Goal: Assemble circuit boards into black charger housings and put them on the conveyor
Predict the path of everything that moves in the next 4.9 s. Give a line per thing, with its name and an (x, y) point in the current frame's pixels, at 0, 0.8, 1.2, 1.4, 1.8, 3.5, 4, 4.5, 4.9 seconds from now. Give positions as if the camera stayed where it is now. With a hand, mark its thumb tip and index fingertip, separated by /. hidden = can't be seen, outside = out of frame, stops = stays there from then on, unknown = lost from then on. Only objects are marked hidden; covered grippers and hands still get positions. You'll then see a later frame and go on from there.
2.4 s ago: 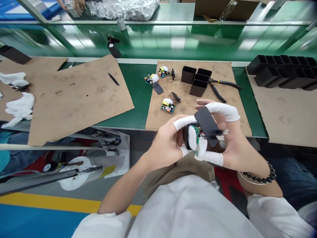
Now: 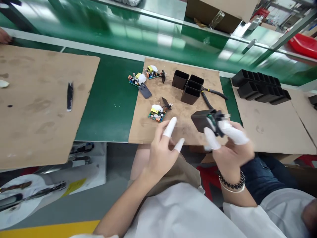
black charger housing: (203, 121) (198, 141) (186, 141) (172, 149) (172, 156) hidden hidden hidden hidden
circuit board with plug cap: (213, 122) (203, 132) (199, 137) (196, 140) (202, 130) hidden hidden hidden hidden
black charger housing: (180, 79) (180, 79) (180, 79) (180, 79) (180, 79) (159, 136) (161, 136) (160, 133) (151, 132)
circuit board with plug cap: (153, 71) (153, 71) (153, 71) (153, 71) (153, 71) (149, 73) (149, 78) (154, 74) (164, 78)
left hand: (178, 137)/(177, 117) (205, 147)/(193, 122) (200, 145)/(190, 129) (182, 137)/(190, 139) (188, 145)/(184, 132) (164, 150)/(156, 124) (166, 151)/(159, 124) (168, 152)/(158, 123) (166, 163)/(147, 124)
right hand: (197, 128)/(200, 121) (202, 130)/(190, 135) (206, 140)/(204, 138) (205, 143)/(204, 134) unknown

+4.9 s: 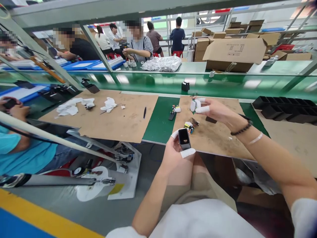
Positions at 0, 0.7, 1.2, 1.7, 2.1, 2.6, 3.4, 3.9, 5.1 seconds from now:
black charger housing: (184, 139) (196, 151) (199, 153) (198, 154) (197, 154) (202, 157) (213, 146) (213, 144) (215, 143)
circuit board with plug cap: (194, 106) (218, 155) (219, 157) (214, 157) (212, 157) (204, 156) (220, 142) (221, 138) (220, 137)
left hand: (197, 151)/(184, 131) (204, 158)/(203, 135) (211, 158)/(207, 137) (208, 159)/(207, 137) (210, 159)/(207, 138) (215, 173)/(204, 143) (222, 156)/(216, 135) (221, 150)/(216, 134) (217, 147)/(214, 134)
right hand: (192, 111)/(189, 108) (213, 168)/(214, 145) (223, 168)/(218, 149) (222, 169)/(214, 148) (216, 169)/(213, 146) (214, 169)/(217, 127) (224, 139)/(226, 137) (225, 139)/(223, 134) (222, 141)/(222, 136)

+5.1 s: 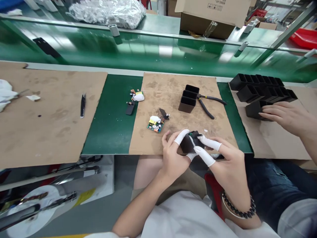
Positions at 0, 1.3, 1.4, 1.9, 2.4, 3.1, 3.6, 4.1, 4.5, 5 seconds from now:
black charger housing: (188, 143) (182, 176) (179, 181) (168, 187) hidden hidden (197, 44) (179, 54) stops
circuit board with plug cap: (194, 139) hidden hidden hidden (177, 153) hidden hidden hidden hidden hidden
black charger housing: (192, 89) (192, 89) (192, 89) (192, 89) (192, 89) (192, 89) (192, 89) (192, 89) (186, 73) (137, 135)
left hand: (191, 146)/(188, 131) (194, 156)/(181, 133) (198, 159)/(180, 132) (201, 163)/(179, 149) (168, 131)/(181, 145) (198, 142)/(172, 114) (159, 134)/(158, 127) (163, 133)/(164, 129) (163, 133)/(144, 117) (147, 140)/(129, 127)
right hand: (197, 144)/(197, 137) (190, 150)/(192, 149) (191, 148)/(188, 148) (186, 157)/(179, 151) (195, 160)/(193, 158) (192, 140)/(178, 138) (202, 53)/(209, 31) (194, 83)/(184, 75) (195, 75)/(185, 68) (140, 95)/(128, 93)

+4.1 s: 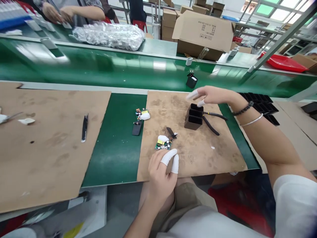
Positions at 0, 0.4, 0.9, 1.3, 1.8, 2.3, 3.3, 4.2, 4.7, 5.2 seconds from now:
black charger housing: (197, 108) (194, 97) (147, 159) (150, 157) (148, 162) (178, 207) (192, 224) outside (186, 208) (190, 222)
circuit board with plug cap: (143, 115) (143, 115) (142, 115) (143, 111) (160, 129) (216, 191) (209, 225) (202, 224) (183, 197) (185, 204)
left hand: (174, 156)/(175, 152) (175, 156)/(158, 143) (157, 164)/(137, 150) (160, 161)/(141, 147) (160, 165)/(139, 150) (190, 206)/(163, 181) (197, 211)/(190, 197) (211, 237)/(194, 212) (193, 237)/(181, 180) outside/(189, 191)
right hand: (197, 102)/(187, 95) (201, 98)/(191, 91) (147, 116)/(134, 113) (144, 117)/(146, 112) unknown

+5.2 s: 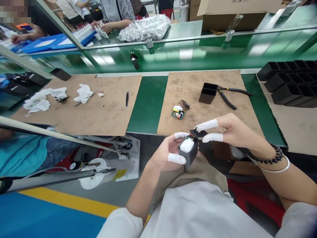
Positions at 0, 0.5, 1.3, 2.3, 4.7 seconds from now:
black charger housing: (188, 151) (198, 125) (207, 125) (193, 138) (185, 58)
circuit board with plug cap: (187, 145) (200, 121) (213, 119) (202, 138) hidden
black charger housing: (210, 87) (210, 87) (210, 87) (210, 87) (183, 144)
left hand: (189, 166)/(193, 141) (200, 127)/(196, 114) (197, 137)/(189, 121) (184, 118)/(189, 119) (189, 156)/(179, 135)
right hand: (200, 140)/(194, 132) (201, 128)/(199, 123) (208, 127)/(210, 123) (214, 141)/(215, 140) (173, 113)/(179, 107)

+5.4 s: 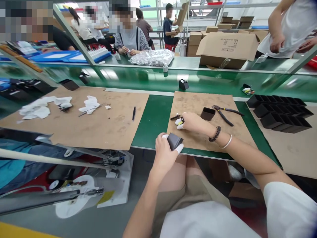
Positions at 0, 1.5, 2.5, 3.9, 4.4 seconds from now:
black charger housing: (174, 141) (189, 151) (189, 152) (189, 140) (212, 132)
circuit board with plug cap: (179, 122) (206, 156) (204, 154) hidden (216, 122)
left hand: (179, 144)/(171, 138) (203, 156)/(192, 136) (201, 158)/(194, 139) (193, 148)/(191, 133) (184, 132)/(182, 121)
right hand: (178, 127)/(182, 124) (207, 168)/(208, 139) (200, 164)/(203, 146) (191, 147)/(188, 132) (206, 141)/(207, 133)

